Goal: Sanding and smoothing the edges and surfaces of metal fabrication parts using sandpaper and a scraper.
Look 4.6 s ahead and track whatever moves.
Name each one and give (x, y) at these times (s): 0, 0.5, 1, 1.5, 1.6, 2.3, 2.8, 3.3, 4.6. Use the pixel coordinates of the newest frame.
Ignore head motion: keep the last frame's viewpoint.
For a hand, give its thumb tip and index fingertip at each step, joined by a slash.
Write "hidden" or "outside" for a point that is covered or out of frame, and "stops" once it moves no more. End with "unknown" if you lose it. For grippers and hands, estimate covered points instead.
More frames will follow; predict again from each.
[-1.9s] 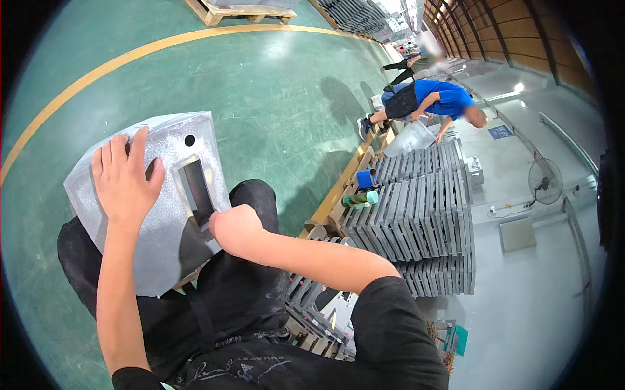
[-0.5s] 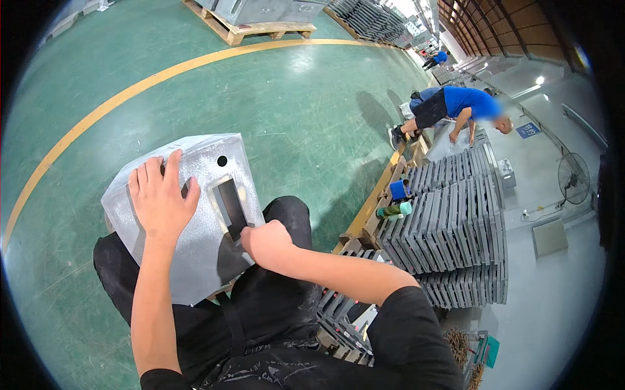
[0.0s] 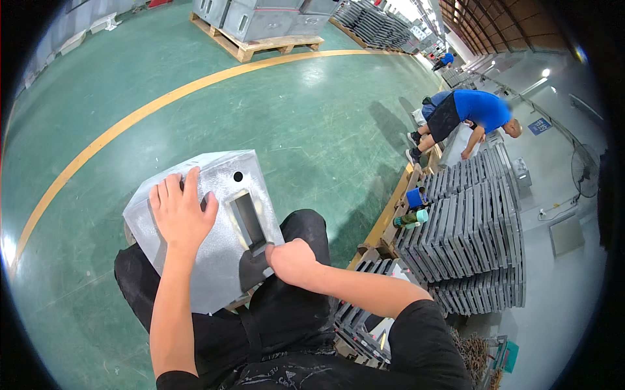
gray metal enclosure: (207, 230) (207, 228) (204, 230) (212, 227) (213, 227) (214, 228) (213, 227) (213, 230) (217, 242)
folded reddish-brown sandpaper: (261, 251) (256, 253) (262, 251) (267, 250) (268, 249) (294, 249) (315, 248) (281, 219) (263, 245)
left hand: (207, 194)/(195, 169) (207, 195)/(194, 169) (208, 197)/(194, 173) (218, 193)/(204, 170) (219, 192)/(205, 169) (223, 192)/(208, 169) (195, 191)/(186, 164) (185, 185)/(174, 159) (202, 179)/(188, 158)
right hand: (279, 260)/(279, 256) (270, 258)/(272, 255) (266, 259)/(269, 257) (274, 253)/(276, 252) (279, 253)/(281, 252) (299, 255)/(301, 257) (314, 238)/(305, 240) (283, 205)/(271, 208) (280, 257)/(264, 244)

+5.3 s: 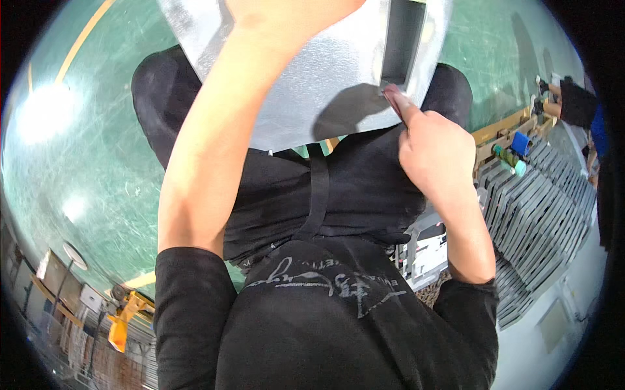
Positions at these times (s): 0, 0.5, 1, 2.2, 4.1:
gray metal enclosure: (317, 63) (321, 56) (320, 60) (324, 67) (305, 37)
folded reddish-brown sandpaper: (396, 100) (448, 115) (391, 95) (396, 100) (406, 113)
right hand: (413, 124)/(402, 99) (449, 129)/(444, 120) (412, 124)/(393, 93) (404, 116)/(394, 83) (398, 131)/(411, 101)

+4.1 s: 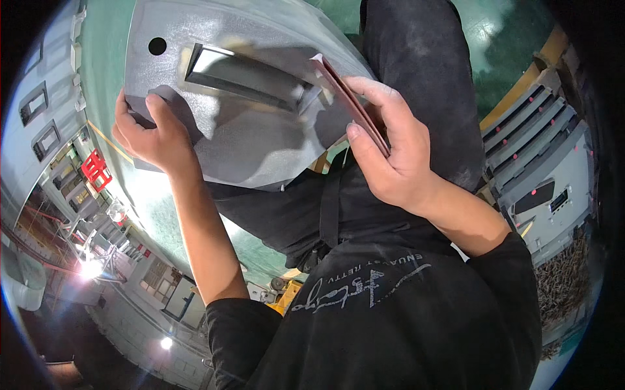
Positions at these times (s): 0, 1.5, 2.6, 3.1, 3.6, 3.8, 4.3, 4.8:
gray metal enclosure: (239, 96) (217, 113) (236, 122) (244, 110) (238, 109) (240, 109) (250, 111) (253, 94)
folded reddish-brown sandpaper: (352, 103) (247, 73) (260, 57) (355, 79) (249, 21) (246, 24) (341, 76) (353, 46)
left hand: (154, 94)/(125, 92) (169, 78)/(137, 76) (163, 80)/(146, 82) (168, 75)/(151, 76) (169, 78)/(149, 72) (168, 75)/(147, 71) (171, 76)/(148, 74) (171, 60)/(146, 56)
right hand: (356, 130)/(345, 86) (265, 96)/(236, 63) (275, 81)/(248, 40) (362, 99)/(341, 55) (257, 38)/(256, 20) (257, 48)/(263, 25) (369, 108)/(348, 66) (384, 39)/(341, 50)

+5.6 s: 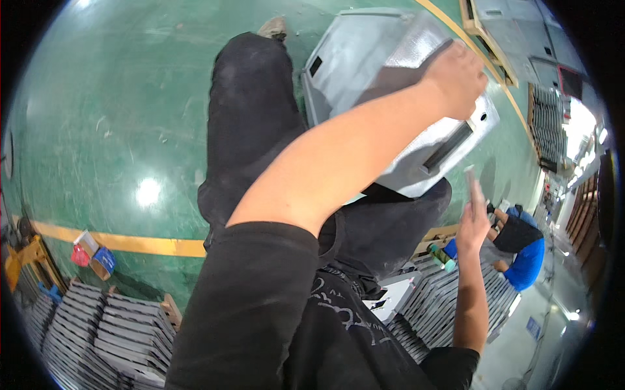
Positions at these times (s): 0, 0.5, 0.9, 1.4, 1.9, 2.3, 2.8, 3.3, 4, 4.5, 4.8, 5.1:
gray metal enclosure: (395, 99) (398, 108) (380, 85) (409, 73) (438, 111) (433, 108) (421, 109) (383, 110) (351, 122) (356, 118) (366, 114) (403, 126)
folded reddish-brown sandpaper: (472, 187) (465, 131) (463, 113) (470, 98) (476, 134) (478, 152) (419, 181) hidden hidden hidden hidden (408, 193)
left hand: (468, 99)/(472, 78) (450, 68)/(453, 52) outside (414, 4)/(416, 16) (494, 75)/(488, 59) (496, 99)/(490, 73) (471, 136)/(469, 119) (394, 189)/(417, 173) (370, 212)/(381, 206) (384, 169)/(397, 164) (385, 166)/(400, 160) (417, 175)/(406, 174)
right hand: (462, 202)/(469, 178) (452, 132)/(464, 140) (444, 112)/(467, 123) (466, 100)/(470, 108) (480, 116)/(477, 120) (471, 149)/(466, 146) (420, 175)/(407, 171) (365, 172)/(358, 152) (356, 193)/(347, 178) (365, 190)/(355, 176) (377, 193)/(369, 178) (398, 200)/(391, 196)

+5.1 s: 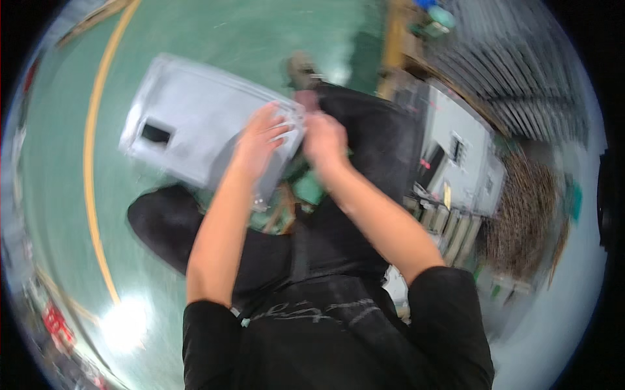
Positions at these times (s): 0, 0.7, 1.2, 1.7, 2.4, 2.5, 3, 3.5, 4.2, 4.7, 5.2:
gray metal enclosure: (210, 127) (229, 135) (229, 135) (229, 135) (229, 135) (229, 135) (218, 126) (219, 126) (210, 124) (201, 147) (210, 177)
folded reddish-brown sandpaper: (307, 102) (194, 160) (186, 150) (211, 145) (270, 149) (263, 144) (176, 157) (181, 155) (184, 168) hidden hidden
yellow-handled scraper knife: (447, 196) (444, 185) (470, 143) (373, 78) (381, 83) (378, 82) (319, 59) hidden hidden (220, 97) (220, 63)
left hand: (270, 107)/(278, 105) (201, 154)/(204, 176) (173, 117)/(174, 134) (217, 100)/(215, 113) (271, 152)/(266, 160) (265, 146)/(261, 153) (176, 150)/(170, 158) (178, 152)/(170, 163) (179, 161)/(172, 171) (168, 199)/(174, 201) (166, 211)/(173, 207)
right hand: (311, 121)/(306, 126) (439, 186)/(446, 189) (461, 143)/(465, 138) (391, 80)/(391, 76) (402, 89)/(399, 84) (399, 88)/(397, 83) (326, 63)/(333, 64) (287, 89)/(290, 94) (255, 83)/(254, 88) (226, 103)/(227, 104) (225, 58)/(235, 69)

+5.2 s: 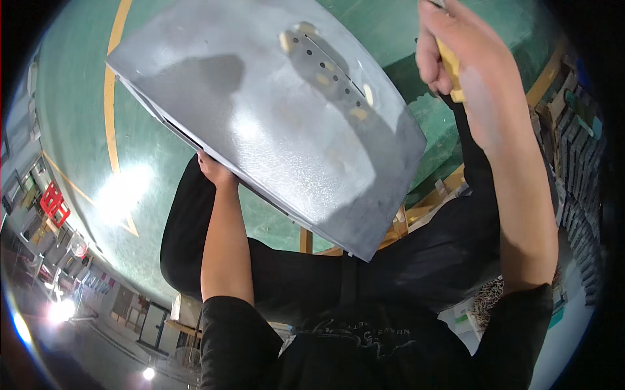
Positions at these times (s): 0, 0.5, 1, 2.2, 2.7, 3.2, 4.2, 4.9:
gray metal enclosure: (273, 115) (254, 127) (256, 131) (262, 143) (246, 137) (271, 140) (278, 161) (251, 183)
yellow-handled scraper knife: (449, 57) (363, 67) (365, 64) (360, 87) hidden hidden (294, 147) (291, 151)
left hand: (205, 147)/(214, 139) (197, 133)/(208, 126) (199, 150)/(203, 148) (206, 168)/(218, 153) (201, 165)/(211, 151) (218, 147)/(223, 148) (209, 166)/(218, 170) (240, 181)/(244, 166)
right hand: (424, 16)/(421, 39) (373, 74)/(381, 77) (369, 68)/(379, 74) (347, 88)/(365, 94) (301, 118)/(316, 123) (335, 107)/(349, 104) (293, 154)/(308, 147) (290, 157)/(307, 151)

